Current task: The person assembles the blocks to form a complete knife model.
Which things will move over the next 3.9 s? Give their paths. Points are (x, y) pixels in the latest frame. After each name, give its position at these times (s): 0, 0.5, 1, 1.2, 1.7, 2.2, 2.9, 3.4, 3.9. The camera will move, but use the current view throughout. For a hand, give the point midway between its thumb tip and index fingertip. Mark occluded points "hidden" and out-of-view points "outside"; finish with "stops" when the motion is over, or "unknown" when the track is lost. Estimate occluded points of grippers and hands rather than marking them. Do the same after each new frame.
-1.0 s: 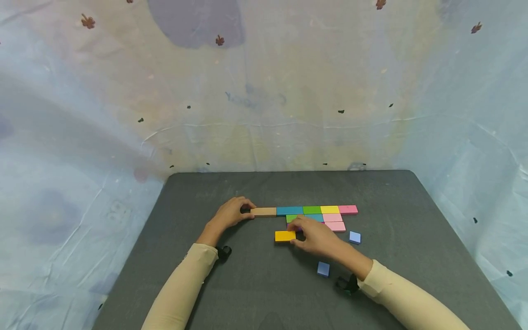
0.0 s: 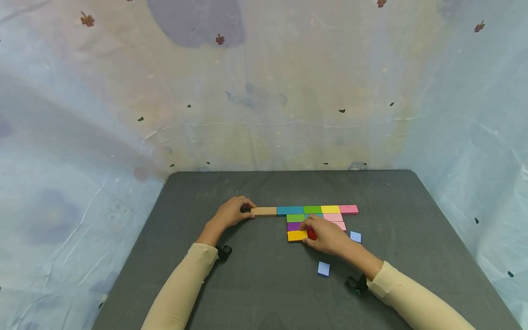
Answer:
light blue square block: (323, 269) (323, 269) (323, 269) (323, 269) (323, 269) (323, 269) (324, 269) (329, 260) (347, 234)
right hand: (299, 238) (300, 239) (301, 239) (301, 238) (306, 240) (317, 257) (323, 274) (328, 264) (347, 236)

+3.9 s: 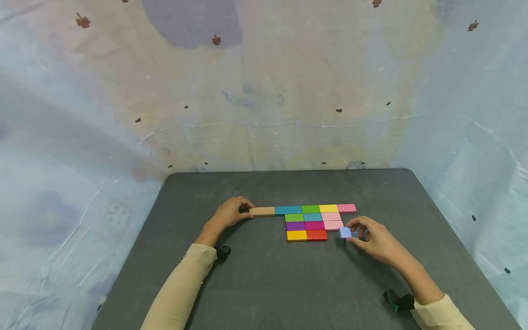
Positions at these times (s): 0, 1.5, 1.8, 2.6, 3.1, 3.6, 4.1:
light blue square block: (345, 233) (345, 215) stops
right hand: (345, 235) (344, 217) (344, 216) (353, 233) (353, 239) (353, 240) unknown

